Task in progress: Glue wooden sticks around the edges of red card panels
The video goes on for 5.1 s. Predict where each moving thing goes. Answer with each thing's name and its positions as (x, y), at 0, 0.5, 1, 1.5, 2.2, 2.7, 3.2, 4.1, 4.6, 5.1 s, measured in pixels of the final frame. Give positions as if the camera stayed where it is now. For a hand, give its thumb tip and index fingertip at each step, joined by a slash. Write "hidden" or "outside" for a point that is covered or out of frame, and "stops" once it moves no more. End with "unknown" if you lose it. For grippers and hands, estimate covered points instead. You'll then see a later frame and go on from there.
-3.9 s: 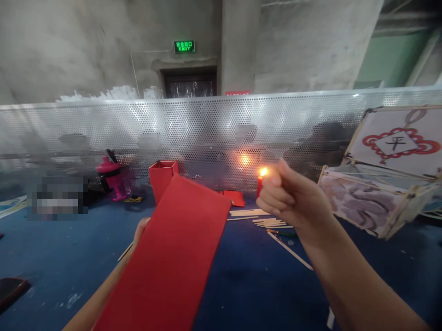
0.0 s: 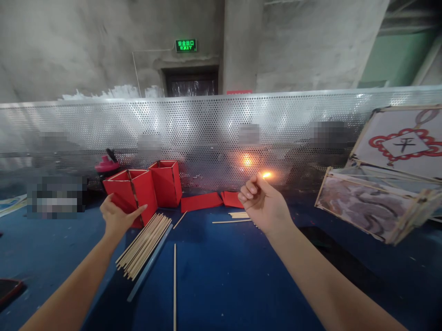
left hand: (131, 198)/(120, 191) (181, 218)/(173, 200) (240, 294)/(244, 264) (223, 296)/(231, 301) (228, 298)/(237, 295) (216, 271)/(222, 274) (233, 302)/(237, 307) (222, 277)/(224, 291) (224, 288)/(223, 299) (216, 293)/(224, 302)
right hand: (254, 171)/(254, 181) (214, 213)/(211, 214) (226, 306)/(205, 310) unknown

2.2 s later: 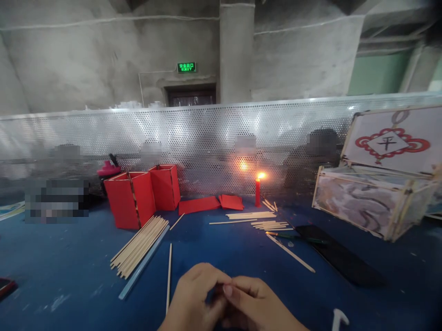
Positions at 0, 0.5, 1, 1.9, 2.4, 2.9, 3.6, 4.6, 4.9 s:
left hand: (222, 291)/(231, 287) (210, 262)/(216, 267) (227, 293)/(230, 298) (216, 268)/(218, 283) (218, 279)/(217, 291) (211, 289)/(219, 297) (208, 254)/(202, 260) (232, 288)/(225, 255) (231, 286)/(233, 266)
right hand: (224, 287)/(217, 303) (233, 269)/(222, 275) (244, 245)/(222, 247) (249, 243)/(219, 243) (247, 243)/(223, 256) (259, 254)/(222, 265) (241, 272)/(223, 300) (218, 309)/(222, 320) (234, 274)/(232, 280)

